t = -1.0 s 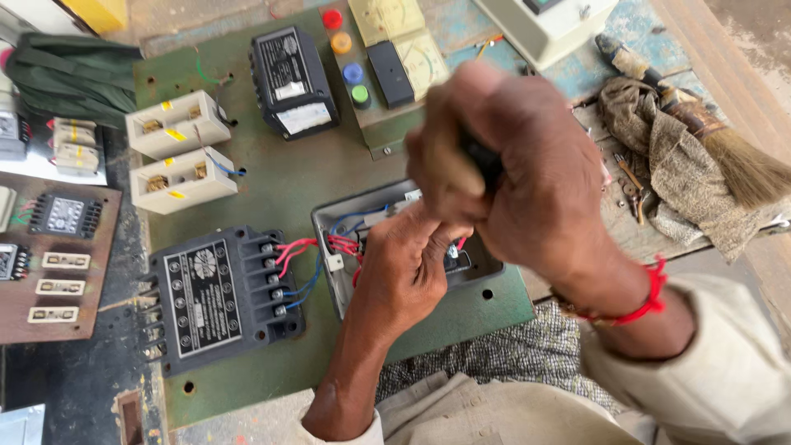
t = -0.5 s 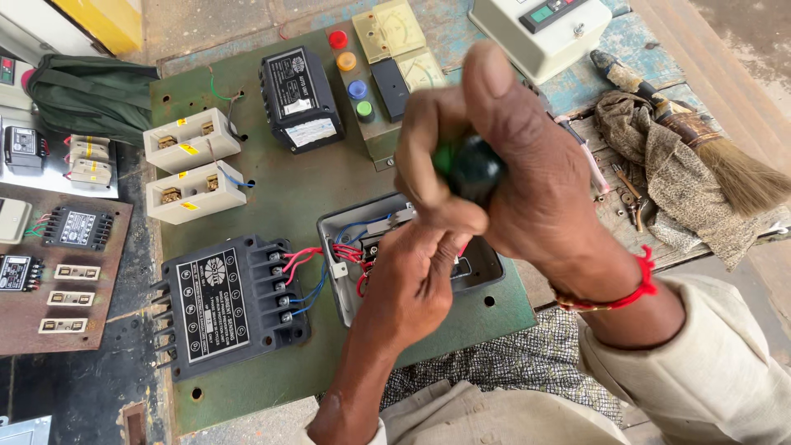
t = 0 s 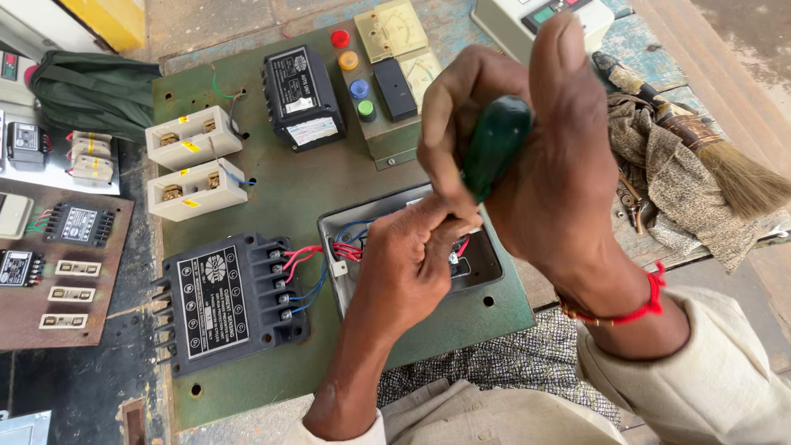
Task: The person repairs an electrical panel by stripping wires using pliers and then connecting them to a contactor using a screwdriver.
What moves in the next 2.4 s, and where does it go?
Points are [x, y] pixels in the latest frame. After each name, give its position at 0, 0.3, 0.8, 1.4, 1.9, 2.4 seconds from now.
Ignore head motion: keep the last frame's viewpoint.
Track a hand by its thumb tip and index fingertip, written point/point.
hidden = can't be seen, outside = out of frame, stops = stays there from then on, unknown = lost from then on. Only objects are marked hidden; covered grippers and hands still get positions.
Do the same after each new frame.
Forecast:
green-handled screwdriver: [491, 155] [501, 124] [476, 135] [462, 151] [473, 170] [470, 140]
left hand: [473, 220]/[475, 199] [465, 208]/[458, 188] [455, 205]/[459, 191] [455, 210]/[456, 194] [465, 220]/[467, 204] [463, 213]/[465, 190]
right hand: [566, 32]/[452, 155] outside/[478, 128] outside/[457, 121] [482, 26]/[474, 151] [467, 46]/[459, 194] [490, 9]/[436, 166]

